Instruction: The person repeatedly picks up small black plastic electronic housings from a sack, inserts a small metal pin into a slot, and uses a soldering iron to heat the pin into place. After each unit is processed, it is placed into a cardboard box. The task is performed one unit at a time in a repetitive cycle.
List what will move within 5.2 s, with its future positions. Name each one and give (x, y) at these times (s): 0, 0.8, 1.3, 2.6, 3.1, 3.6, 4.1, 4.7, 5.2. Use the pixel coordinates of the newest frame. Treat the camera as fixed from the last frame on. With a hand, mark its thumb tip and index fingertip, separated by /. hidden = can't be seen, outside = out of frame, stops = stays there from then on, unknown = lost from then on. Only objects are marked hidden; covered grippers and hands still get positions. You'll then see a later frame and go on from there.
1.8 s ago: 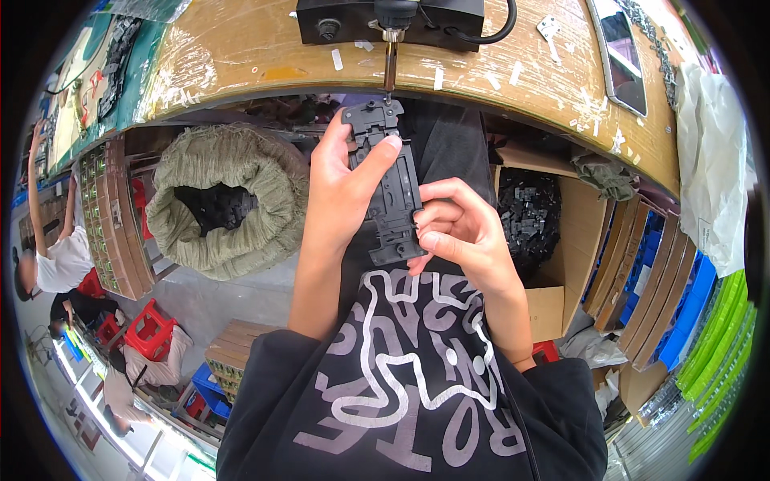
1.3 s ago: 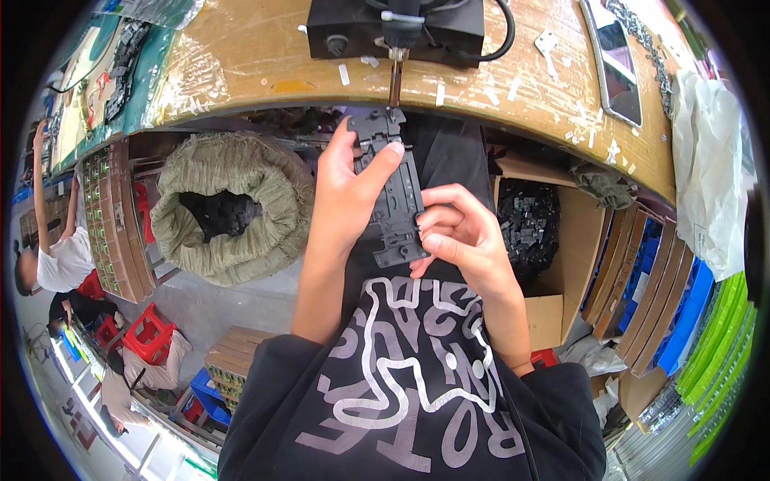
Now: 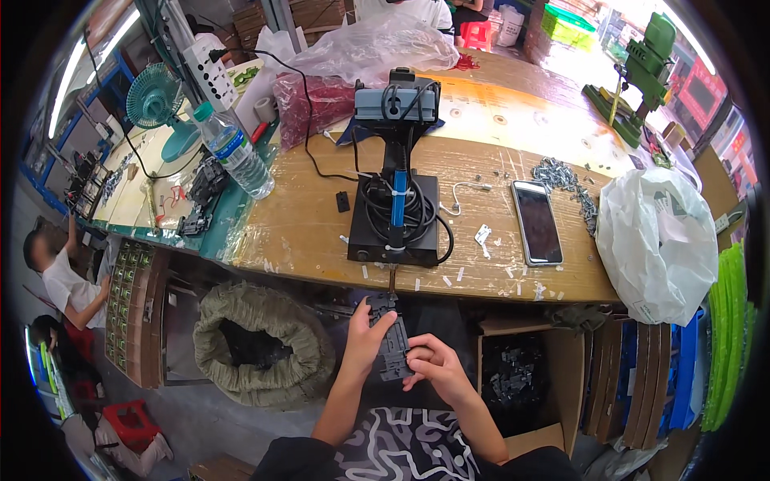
black plastic housing: hidden (388, 342) (391, 340) (506, 393) (507, 384) hidden hidden hidden hidden
black plastic housing: hidden hidden hidden hidden hidden (253, 343) (233, 338) (307, 358) (415, 393)

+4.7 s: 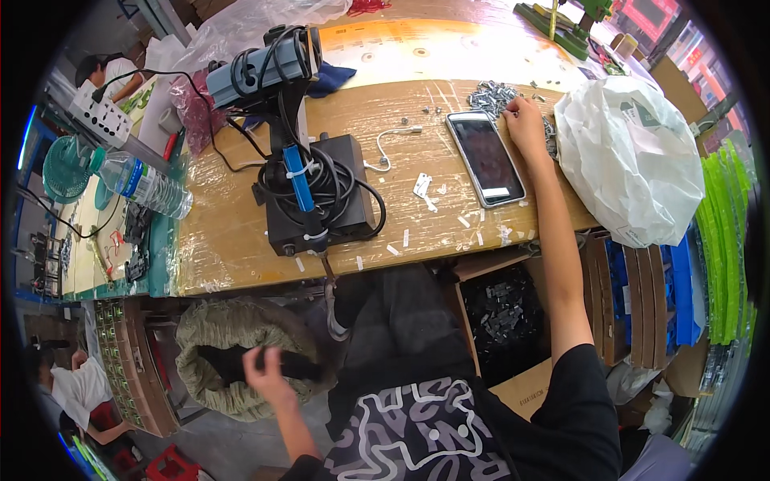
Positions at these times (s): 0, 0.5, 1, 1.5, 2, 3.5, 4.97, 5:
black plastic housing: (282, 364) (398, 372) (390, 368) (393, 355) (390, 342) (391, 375) (385, 355) (386, 354)
small metal pin: hidden hidden hidden (447, 177) (448, 178) (420, 339) hidden hidden
left hand: (272, 350)/(266, 347) (407, 356)/(403, 335) (402, 356)/(395, 330) (408, 368)/(395, 325) (418, 356)/(386, 307) (420, 358)/(435, 344) (386, 334)/(380, 326) (388, 334)/(381, 326)
right hand: (506, 112)/(510, 109) (511, 112)/(517, 110) (513, 113)/(517, 110) (463, 173)/(462, 165) (460, 180)/(458, 175) (424, 348)/(433, 329) (403, 355)/(394, 336) (400, 356)/(394, 338)

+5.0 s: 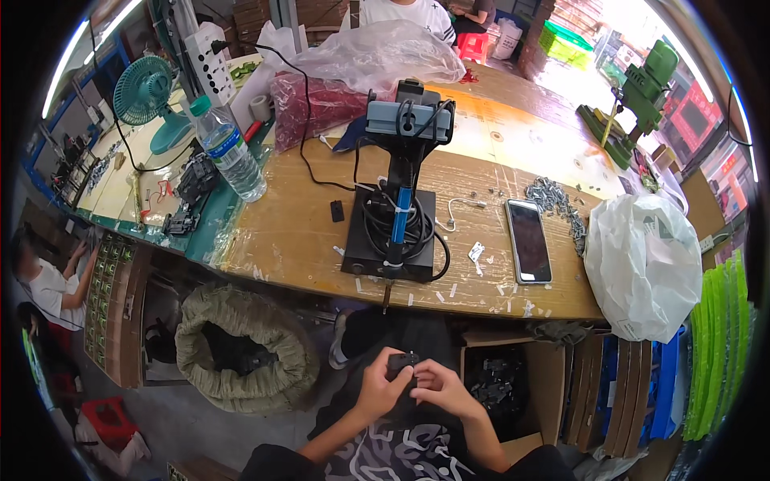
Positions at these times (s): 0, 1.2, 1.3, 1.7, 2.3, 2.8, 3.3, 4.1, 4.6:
black plastic housing: (401, 385) (379, 374) (380, 369) (382, 358) (383, 356) stops
left hand: (409, 367)/(405, 359) (375, 344)/(375, 340) (373, 339)/(373, 335) (377, 328)/(376, 325) unknown
right hand: (413, 390)/(411, 373) (384, 386)/(383, 367) (384, 380)/(383, 363) (386, 362)/(384, 352) unknown

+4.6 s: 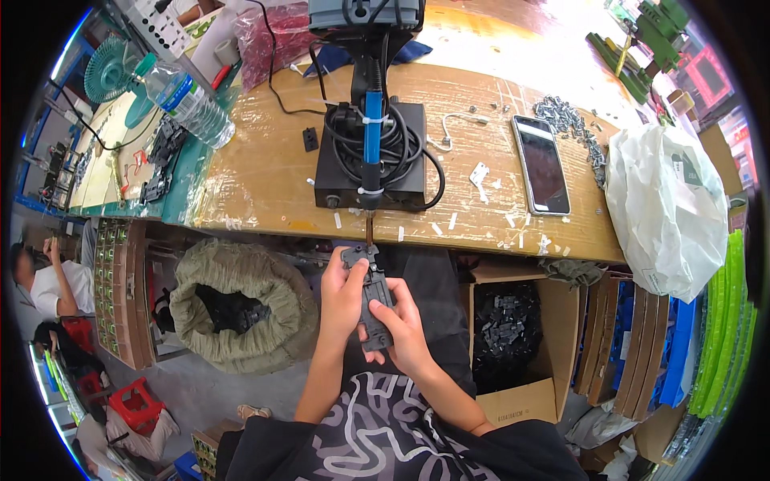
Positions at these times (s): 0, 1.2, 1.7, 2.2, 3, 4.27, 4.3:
black plastic housing: (372, 298) (372, 303) (388, 309) (450, 307) (504, 330) hidden hidden
left hand: (363, 260)/(364, 257) (362, 272)/(368, 265) (379, 279)/(385, 274) (305, 275)/(308, 273) (258, 304)/(253, 304) (199, 297)/(201, 301) (194, 295)/(196, 297)
right hand: (375, 303)/(375, 289) (376, 309)/(377, 298) (394, 314)/(394, 303) (454, 294)/(461, 284) (508, 328)/(508, 330) (565, 138)/(565, 133) (567, 139)/(569, 135)

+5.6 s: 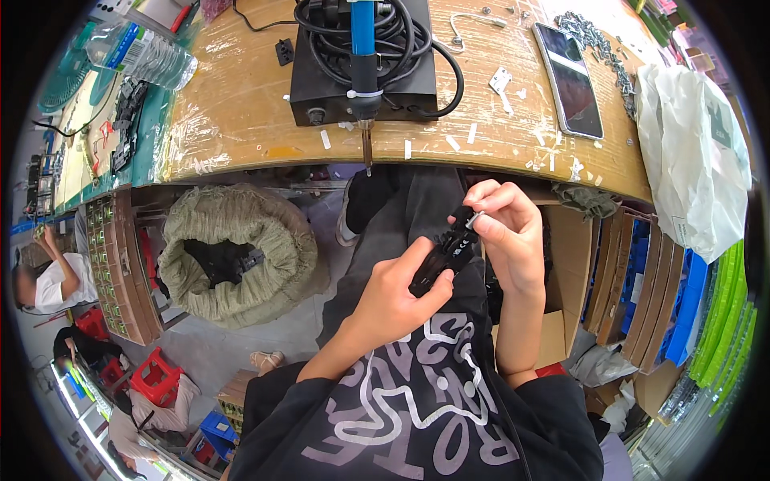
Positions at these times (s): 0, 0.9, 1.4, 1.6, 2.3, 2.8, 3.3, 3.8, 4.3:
black plastic housing: (442, 256) (440, 260) (432, 270) (432, 272) (415, 281) (382, 269) (379, 237) stops
small metal pin: (474, 219) (474, 225) (464, 238) (465, 243) (450, 252) (409, 215) hidden hidden hidden
left hand: (448, 276)/(435, 264) (438, 276)/(426, 267) (431, 284)/(419, 277) (429, 289)/(417, 284) (409, 262)/(412, 269) (392, 225)/(396, 224) (367, 190)/(370, 186) stops
right hand: (475, 225)/(480, 210) (474, 229)/(484, 222) (468, 241)/(476, 234) (467, 245)/(477, 240) (451, 255)/(448, 246) (419, 233)/(421, 206) (393, 251)/(395, 209) stops

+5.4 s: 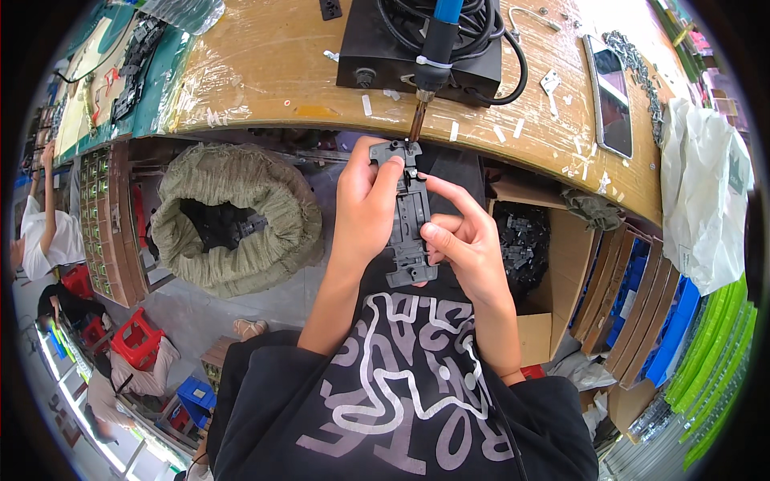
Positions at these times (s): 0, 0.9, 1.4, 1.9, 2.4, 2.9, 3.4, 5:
black plastic housing: (407, 213) (404, 211) (408, 220) (404, 218) (406, 224) (516, 218) hidden hidden
left hand: (397, 157)/(398, 150) (396, 157)/(397, 151) (398, 165)/(399, 161) (399, 166)/(398, 162) (401, 173)/(407, 168) (272, 180)/(279, 180) (225, 209)/(211, 205) (207, 211)/(201, 218)

